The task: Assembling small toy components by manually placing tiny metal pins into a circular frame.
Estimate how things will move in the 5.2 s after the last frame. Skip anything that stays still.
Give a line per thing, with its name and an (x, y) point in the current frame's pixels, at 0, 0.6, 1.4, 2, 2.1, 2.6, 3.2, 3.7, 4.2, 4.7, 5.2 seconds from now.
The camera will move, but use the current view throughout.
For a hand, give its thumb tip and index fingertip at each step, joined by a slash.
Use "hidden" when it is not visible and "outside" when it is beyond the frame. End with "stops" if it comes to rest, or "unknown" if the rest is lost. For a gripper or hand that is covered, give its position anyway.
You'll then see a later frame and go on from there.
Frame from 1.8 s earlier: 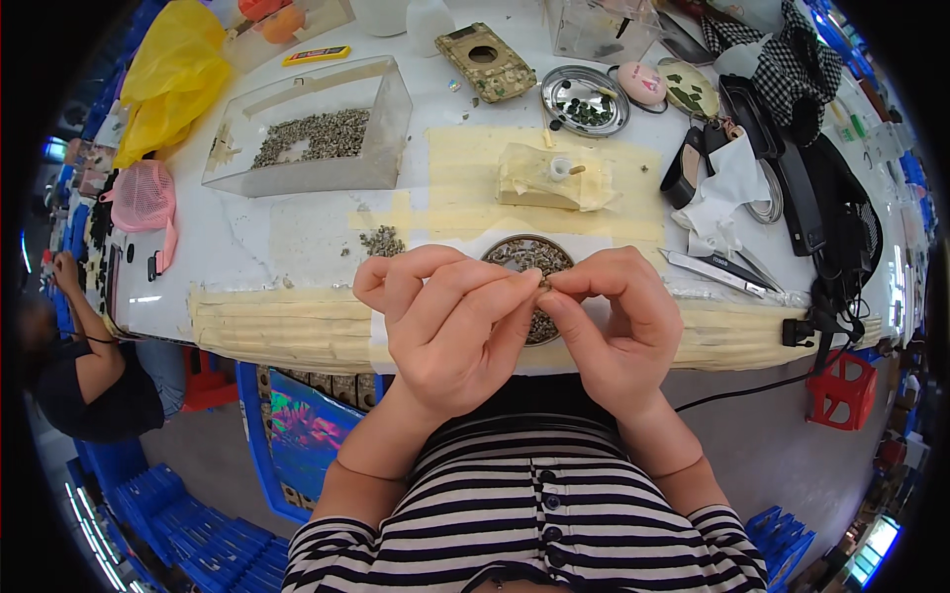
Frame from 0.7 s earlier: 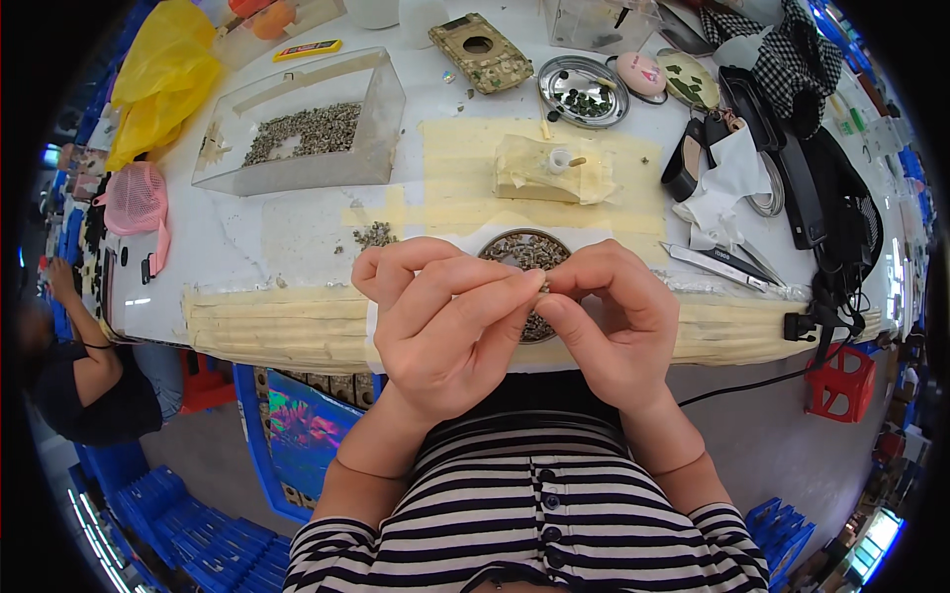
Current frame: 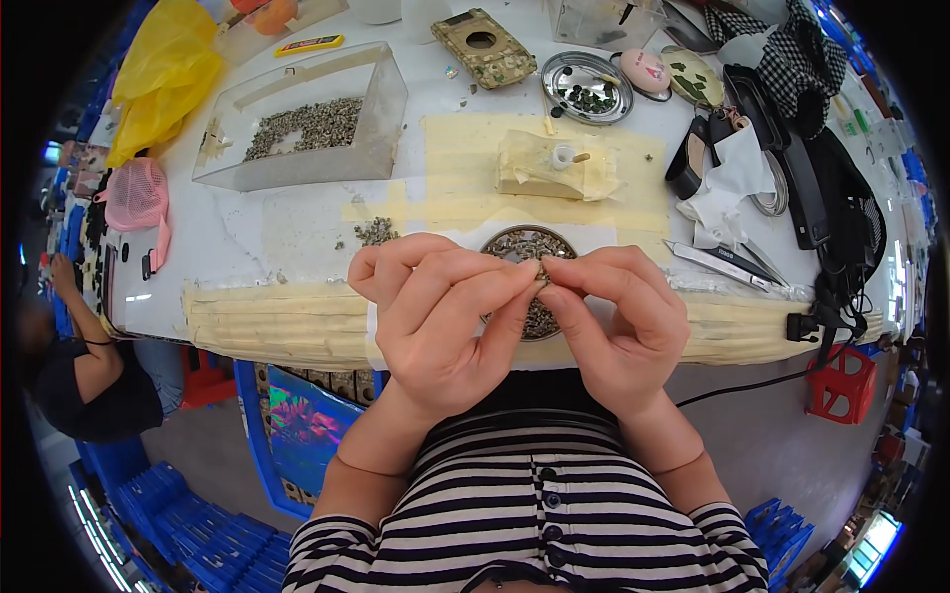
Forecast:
tiny circular metal component: (540, 274) (540, 275) (540, 274) (539, 272) (540, 272) (546, 277) (542, 273) (541, 274) (543, 277) (544, 275) (520, 268)
right hand: (539, 290)/(552, 261) (544, 294)/(556, 268) (535, 292)/(539, 259) (538, 292)/(552, 264) (538, 292)/(550, 264) (536, 297)/(548, 270) (543, 294)/(555, 268) (544, 291)/(549, 268) (550, 291)/(554, 267) (546, 290)/(551, 263) (569, 279)/(568, 260)

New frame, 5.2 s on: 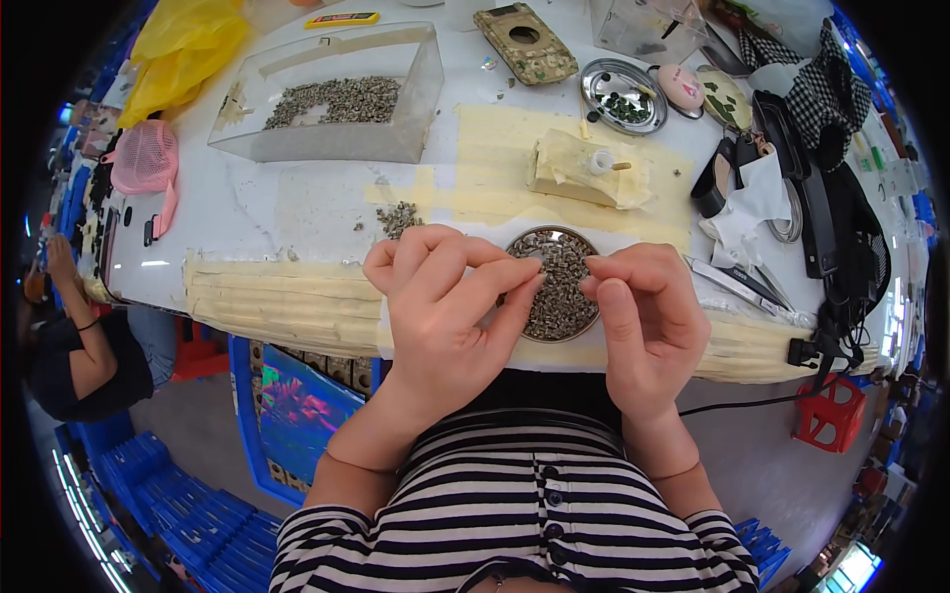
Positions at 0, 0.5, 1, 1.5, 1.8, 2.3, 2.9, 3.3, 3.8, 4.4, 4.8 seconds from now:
tiny circular metal component: hidden hidden (381, 228) (574, 284) (569, 290) (572, 293) (566, 289) (562, 293) (563, 291) stops
left hand: (521, 281)/(529, 269) (343, 235)/(334, 223) (376, 247)/(372, 234) (554, 293)/(566, 278) (553, 308)/(563, 294) (561, 305)/(562, 288) (558, 302)/(558, 282) (548, 306)/(551, 285) (534, 307)/(544, 287) (550, 301)/(561, 278) (546, 296)/(554, 276)
right hand: (592, 285)/(592, 266) (593, 288)/(593, 274) (584, 289)/(586, 273) (561, 301)/(584, 283) (569, 296)/(585, 281) (571, 288)/(580, 280) (566, 291)/(577, 278) (565, 294)/(571, 279) (568, 297)/(580, 282) (572, 289)/(585, 289) (572, 287)/(582, 277)

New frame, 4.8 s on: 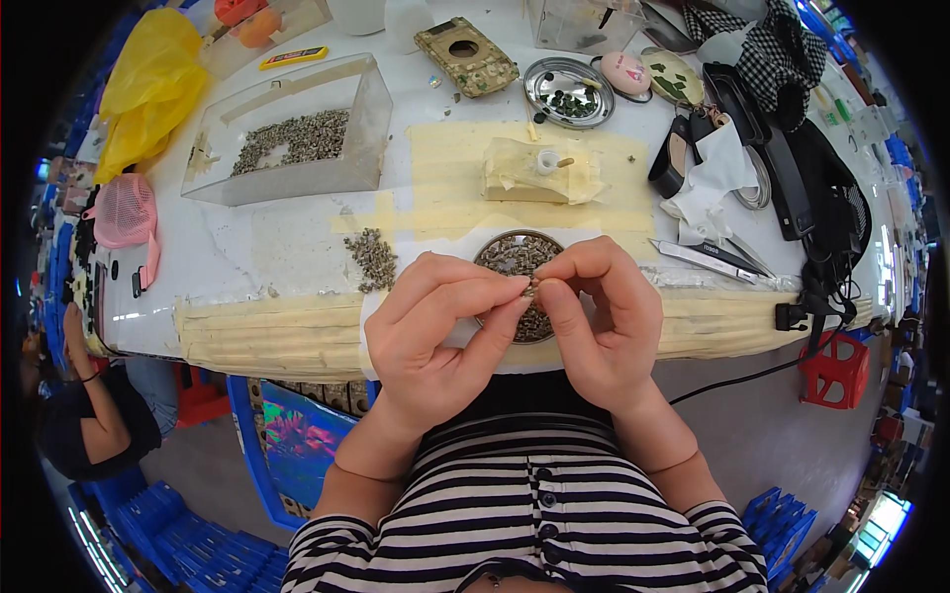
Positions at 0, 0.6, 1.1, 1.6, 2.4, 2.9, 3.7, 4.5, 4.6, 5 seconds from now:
thin wooden applicator stick: (566, 162) (566, 162) (566, 164) (591, 221) (572, 230) (586, 166) (566, 160) stops
tiny circular metal component: (531, 288) (525, 281) (511, 248) (513, 249) (518, 257) (511, 257) (514, 268) (519, 269) (522, 270) (509, 266)
left hand: (513, 299)/(516, 279) (511, 292)/(512, 273) (496, 262)/(497, 239) (496, 265)/(494, 244) (499, 269)/(500, 246) (495, 271)/(495, 247) (501, 281)/(502, 254) (498, 282)/(505, 255) (500, 283)/(511, 257) (493, 276)/(497, 253)
right hand: (537, 287)/(545, 276) (545, 286)/(547, 268) (569, 174)/(577, 151) (587, 207)/(600, 212) (572, 212)/(589, 220) (603, 161)/(621, 165) (512, 263)/(518, 265) (508, 291)/(513, 263) (508, 292)/(518, 268) (515, 281)/(518, 252)

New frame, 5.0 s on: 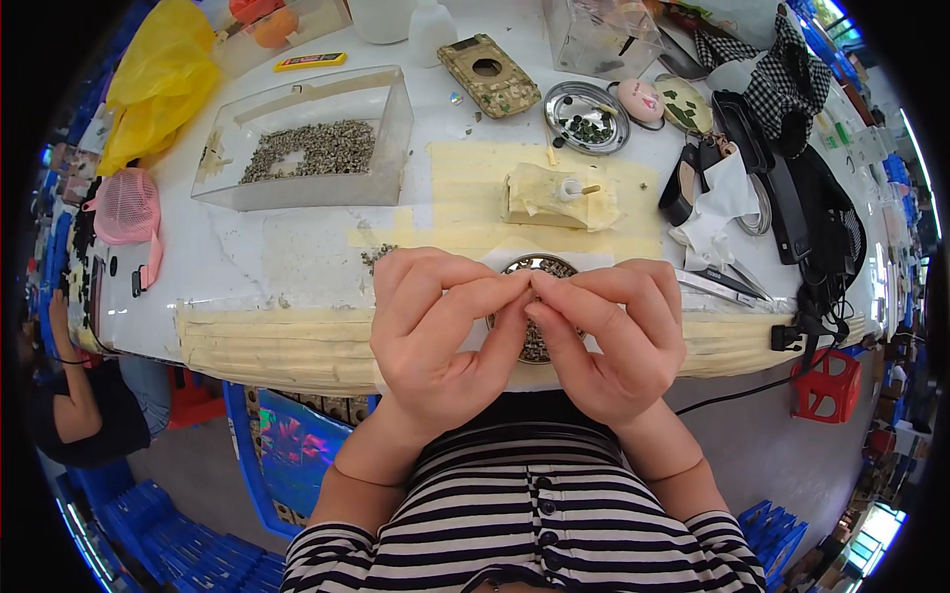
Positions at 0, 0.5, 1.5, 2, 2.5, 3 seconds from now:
tiny circular metal component: (531, 289) (551, 298) (540, 289) (543, 298) (538, 294) (560, 312)
left hand: (513, 297)/(522, 276) (528, 312)/(544, 292) (519, 299)/(530, 284) (523, 310)/(539, 291) (520, 303)/(532, 288) (530, 324)/(552, 306)
right hand: (534, 303)/(544, 277) (539, 314)/(549, 296) (541, 316)/(557, 289) (532, 319)/(542, 291) (537, 318)/(555, 297) (535, 329)/(546, 308)

